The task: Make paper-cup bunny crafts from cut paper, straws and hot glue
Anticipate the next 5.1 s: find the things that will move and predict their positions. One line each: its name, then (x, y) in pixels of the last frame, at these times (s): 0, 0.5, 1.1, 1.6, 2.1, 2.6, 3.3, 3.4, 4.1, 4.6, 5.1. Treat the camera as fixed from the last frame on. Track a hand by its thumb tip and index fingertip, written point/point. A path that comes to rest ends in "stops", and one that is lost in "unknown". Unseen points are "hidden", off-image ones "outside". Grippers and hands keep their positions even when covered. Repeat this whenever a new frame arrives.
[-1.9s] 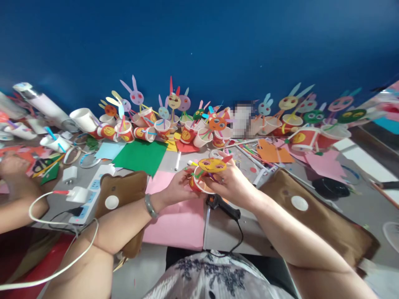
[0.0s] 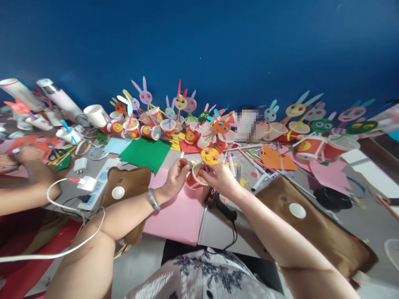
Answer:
red paper-cup bunny with yellow face: (199, 174) (214, 168) (218, 157) (212, 155) (212, 160) (208, 158) (212, 162) (211, 162) (208, 164) stops
left hand: (189, 165)/(188, 166) (215, 186)/(215, 160) (222, 171)/(219, 157) (216, 171)/(209, 147) (218, 171)/(214, 156) (214, 163)/(204, 144) (204, 154)/(206, 146) (202, 154)/(203, 148) (194, 150)/(196, 156) stops
right hand: (201, 170)/(205, 177) (212, 166)/(215, 170) (219, 158)/(217, 157) (224, 156)/(219, 152) (226, 166)/(219, 160) (223, 167)/(221, 165) (222, 166)/(221, 168) (221, 167)/(221, 169) (220, 169)/(217, 169) (221, 169)/(216, 167) (222, 165)/(216, 163)

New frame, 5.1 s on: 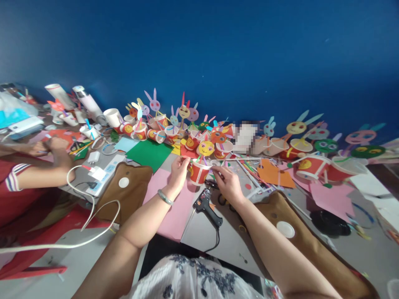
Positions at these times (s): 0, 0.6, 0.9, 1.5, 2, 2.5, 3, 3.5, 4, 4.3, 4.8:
left hand: (190, 157)/(189, 160) (191, 160)/(188, 160) (191, 159)/(187, 157) (182, 155)/(183, 158) (185, 166)/(186, 165) (187, 163)/(186, 160) (210, 188)/(217, 187) (197, 180)/(203, 173) (198, 180)/(205, 173) (198, 179)/(204, 177) (198, 179)/(203, 178)
right hand: (214, 171)/(209, 169) (210, 175)/(204, 173) (209, 175)/(204, 173) (209, 175)/(204, 173) (209, 176)/(205, 173) (208, 177)/(203, 172) (208, 181)/(203, 175) (205, 179)/(205, 175) (206, 178)/(203, 178) stops

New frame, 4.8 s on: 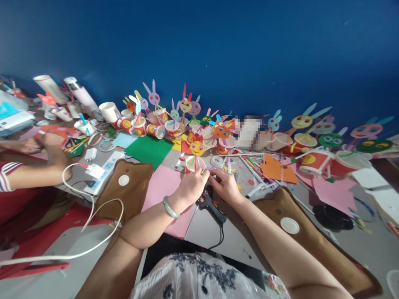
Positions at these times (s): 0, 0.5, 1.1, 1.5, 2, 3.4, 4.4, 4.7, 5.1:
red paper-cup bunny with yellow face: (195, 164) (194, 164) (193, 163) (192, 162) (191, 162) (186, 157) (188, 159) stops
left hand: (201, 176)/(205, 174) (199, 175)/(204, 174) (199, 175)/(203, 175) (201, 172)/(201, 173) (200, 171)/(201, 172) (197, 165)/(198, 168) (195, 168)/(198, 170) stops
right hand: (208, 175)/(206, 175) (209, 176)/(206, 174) (211, 174)/(207, 176) (211, 173)/(208, 171) (211, 172)/(208, 172) (232, 208)/(232, 208) (254, 190)/(253, 187) (252, 189)/(250, 186) (257, 180)/(256, 179)

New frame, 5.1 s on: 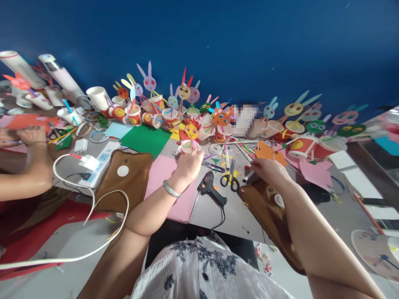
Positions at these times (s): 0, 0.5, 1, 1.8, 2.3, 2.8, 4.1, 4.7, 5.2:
small red paper circle: (247, 168) (246, 167) (246, 176) (224, 170) hidden hidden hidden hidden hidden
right hand: (252, 165)/(252, 164) (247, 166)/(249, 168) (245, 181)/(245, 180) (227, 171)/(224, 173) (197, 176)/(197, 178) (198, 176)/(199, 179) (218, 198)/(217, 191) (209, 180)/(208, 180) (203, 177)/(203, 180)

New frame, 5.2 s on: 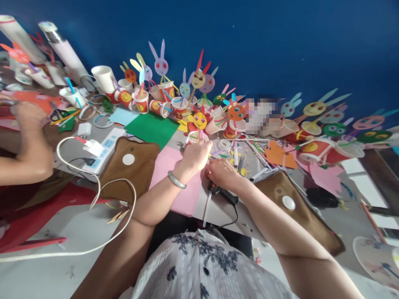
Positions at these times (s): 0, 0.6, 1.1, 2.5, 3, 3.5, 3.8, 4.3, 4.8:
right hand: (210, 172)/(209, 175) (210, 172)/(210, 176) (213, 168)/(208, 169) (213, 166)/(208, 165) (213, 172)/(207, 173) (207, 175)/(210, 176) (209, 173)/(209, 176) (208, 169)/(210, 171) (210, 171)/(208, 176)

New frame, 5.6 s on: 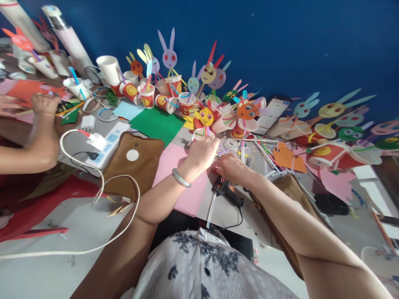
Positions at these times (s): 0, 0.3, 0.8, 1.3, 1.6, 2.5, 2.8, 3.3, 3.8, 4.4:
black hot glue gun: (226, 190) (226, 190) (226, 190) (226, 187) (228, 187) (234, 178) stops
right hand: (218, 169)/(217, 174) (223, 169)/(217, 173) (228, 171)/(223, 172) (228, 196)/(226, 184) (232, 196)/(228, 182) (230, 181)/(237, 198) stops

